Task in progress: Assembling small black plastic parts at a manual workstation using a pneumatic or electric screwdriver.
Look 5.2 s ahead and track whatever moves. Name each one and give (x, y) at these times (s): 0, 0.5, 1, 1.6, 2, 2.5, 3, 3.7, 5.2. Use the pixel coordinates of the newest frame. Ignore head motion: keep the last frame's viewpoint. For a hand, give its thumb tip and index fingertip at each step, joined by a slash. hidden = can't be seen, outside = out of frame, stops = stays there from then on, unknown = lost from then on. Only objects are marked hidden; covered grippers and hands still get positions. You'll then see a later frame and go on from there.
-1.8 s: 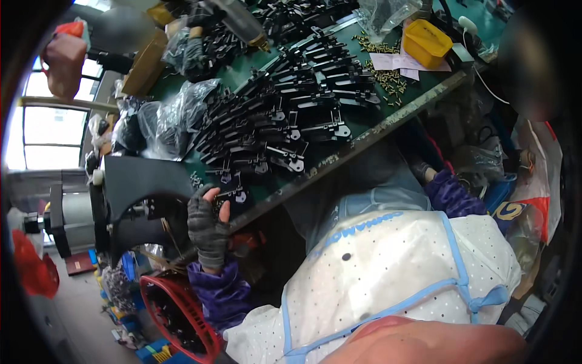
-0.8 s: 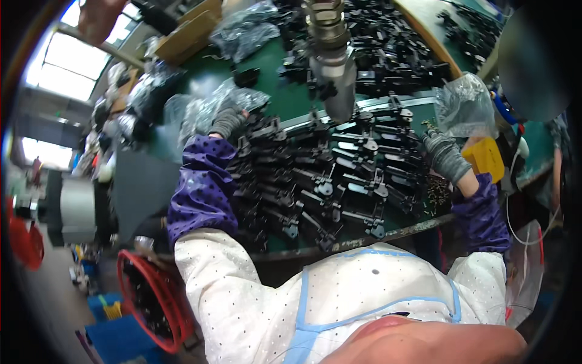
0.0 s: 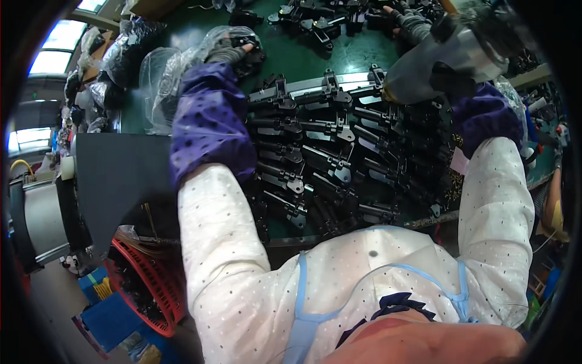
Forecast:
silver pneumatic screwdriver: (447, 64) (447, 64) (447, 64) (447, 64) (447, 64) (447, 64) (447, 64) (412, 43) (416, 24)
left hand: (249, 51)/(229, 34) (265, 73)/(273, 55) (330, 68)/(332, 55) (326, 67)/(330, 52) (377, 89)/(373, 75) (370, 86)/(367, 77) (376, 89)/(372, 82) (387, 93)/(379, 86) (309, 67)/(300, 57)
right hand: (410, 53)/(401, 36) (454, 136)/(451, 127) (451, 147)/(449, 136) (455, 139)/(456, 133) (395, 80)/(391, 75) (383, 83)/(379, 77) (411, 65)/(415, 12) (397, 20)/(400, 5) (450, 88)/(450, 65)

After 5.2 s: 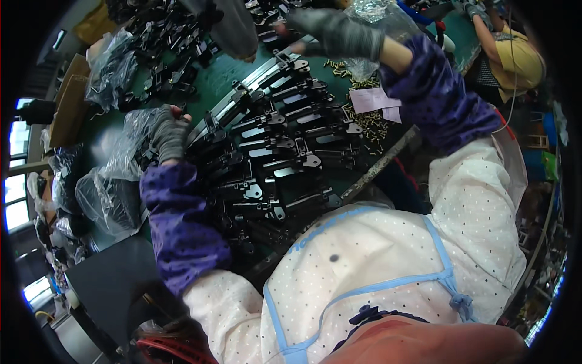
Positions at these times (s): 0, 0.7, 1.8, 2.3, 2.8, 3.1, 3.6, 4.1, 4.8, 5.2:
silver pneumatic screwdriver: (227, 23) (227, 23) (260, 52) (264, 51) (272, 53) (231, 64) (246, 59) (234, 56) (235, 55) (244, 65)
left hand: (192, 116)/(180, 114) (262, 122)/(261, 112) (272, 117)/(265, 111) (272, 116)/(264, 110) (272, 118)/(264, 111) (272, 120)/(262, 113) (275, 118)/(265, 113) (221, 100)/(208, 92) (256, 110)/(234, 103) (274, 120)/(262, 114)
right hand: (296, 48)/(284, 28) (284, 91)/(281, 88) (240, 51)/(235, 39) (253, 49)/(238, 35) (259, 55)/(249, 39) (221, 71)/(211, 64) (243, 69)/(222, 55) (228, 90)/(214, 65) (220, 92)/(214, 59) (220, 87)/(211, 45)

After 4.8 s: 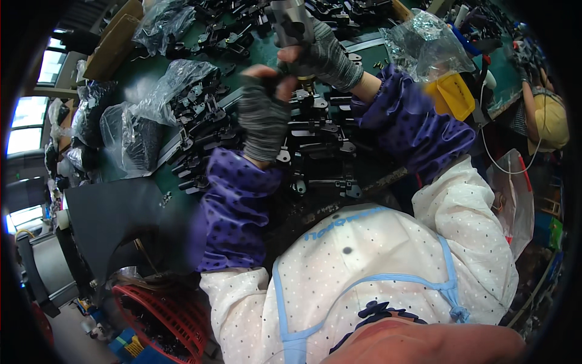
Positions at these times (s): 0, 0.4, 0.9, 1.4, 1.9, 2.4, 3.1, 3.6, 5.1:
silver pneumatic screwdriver: (295, 32) (303, 42) (298, 35) (297, 40) (297, 44) (298, 43) (299, 41) (300, 43) (323, 39)
left hand: (304, 83)/(286, 70) (313, 102)/(304, 93) (289, 40)/(273, 35) (295, 66)/(286, 61) (312, 100)/(303, 93) (313, 102)/(303, 96) (313, 103)/(304, 95) (312, 103)/(304, 96) (241, 65)/(237, 58)
right hand: (277, 57)/(277, 28) (279, 52)/(278, 14) (286, 47)/(283, 25) (272, 51)/(280, 1) (275, 36)/(277, 18) (278, 38)/(280, 25) (277, 44)/(284, 32) (277, 47)/(285, 35) (390, 65)/(389, 57)

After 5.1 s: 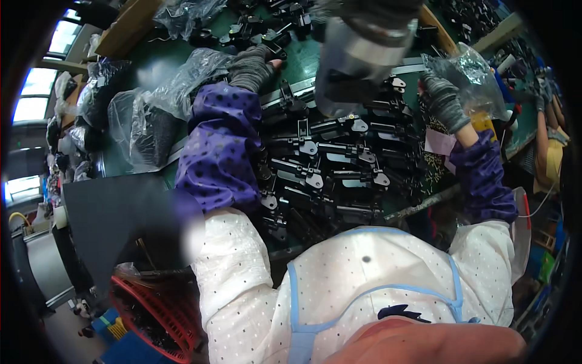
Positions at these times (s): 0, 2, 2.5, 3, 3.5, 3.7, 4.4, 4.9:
silver pneumatic screwdriver: (359, 55) (359, 55) (378, 71) (371, 75) (364, 72) (359, 74) (373, 82) (389, 84)
left hand: (270, 67)/(267, 58) (346, 142)/(345, 128) (348, 142)/(342, 132) (347, 143)/(340, 133) (347, 142)/(340, 133) (345, 142)/(339, 133) (324, 157)/(325, 147) (225, 83)/(228, 77)
right hand: (421, 92)/(421, 84) (330, 84)/(334, 37) (371, 85)/(364, 59) (349, 86)/(359, 70) (349, 88)/(346, 72) (344, 93)/(342, 71) (342, 113)/(345, 76) (440, 98)/(433, 44)

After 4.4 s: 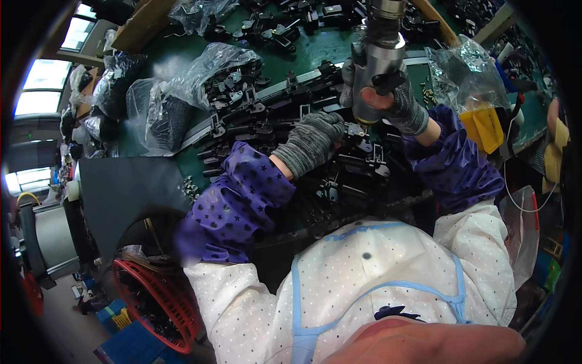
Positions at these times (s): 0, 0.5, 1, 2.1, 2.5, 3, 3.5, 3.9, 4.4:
silver pneumatic screwdriver: (377, 68) (386, 64) (386, 64) (386, 64) (386, 64) (386, 64) (386, 64) (369, 65) (417, 114)
small black plate: hidden hidden (269, 93) (366, 150) (374, 153) (378, 154) (371, 156) (380, 161) (377, 164)
left hand: (334, 145)/(335, 136) (240, 74)/(243, 69) (265, 97)/(271, 86) (359, 158)/(363, 145) (362, 158)/(368, 147) (371, 161)/(375, 151) (367, 163)/(370, 154) (372, 163)/(375, 149) (371, 167)/(372, 156)
right hand: (347, 97)/(350, 63) (442, 83)/(436, 33) (428, 93)/(426, 84) (380, 168)/(378, 157) (390, 152)/(385, 145) (386, 155)/(381, 153) (380, 149)/(378, 141) (340, 82)/(349, 9) (381, 132)/(390, 91)

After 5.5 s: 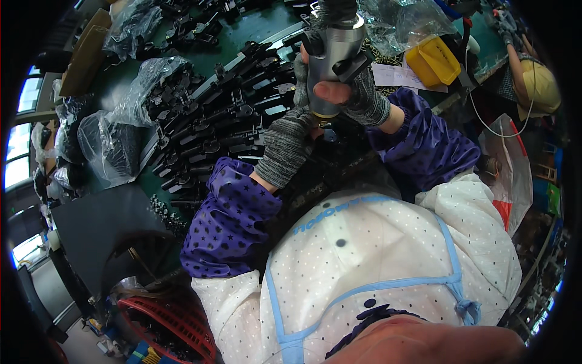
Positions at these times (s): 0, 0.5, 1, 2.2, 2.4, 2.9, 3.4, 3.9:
silver pneumatic screwdriver: (334, 62) (292, 14) (292, 14) (292, 14) (292, 14) (292, 14) (157, 28) (386, 95)
small black plate: (323, 129) (313, 121) stops
left hand: (320, 132)/(318, 120) (309, 177)/(315, 153) (175, 96)/(171, 94) (326, 171)/(330, 160) (323, 171)/(329, 160) (323, 170)/(333, 160) (332, 171)/(339, 157) (333, 171)/(334, 157)
right hand: (305, 91)/(299, 58) (362, 48)/(357, 35) (379, 57)/(378, 51) (354, 157)/(347, 151) (346, 166)/(340, 163) (341, 150)/(339, 138) (177, 62)/(176, 8) (357, 152)/(337, 88)

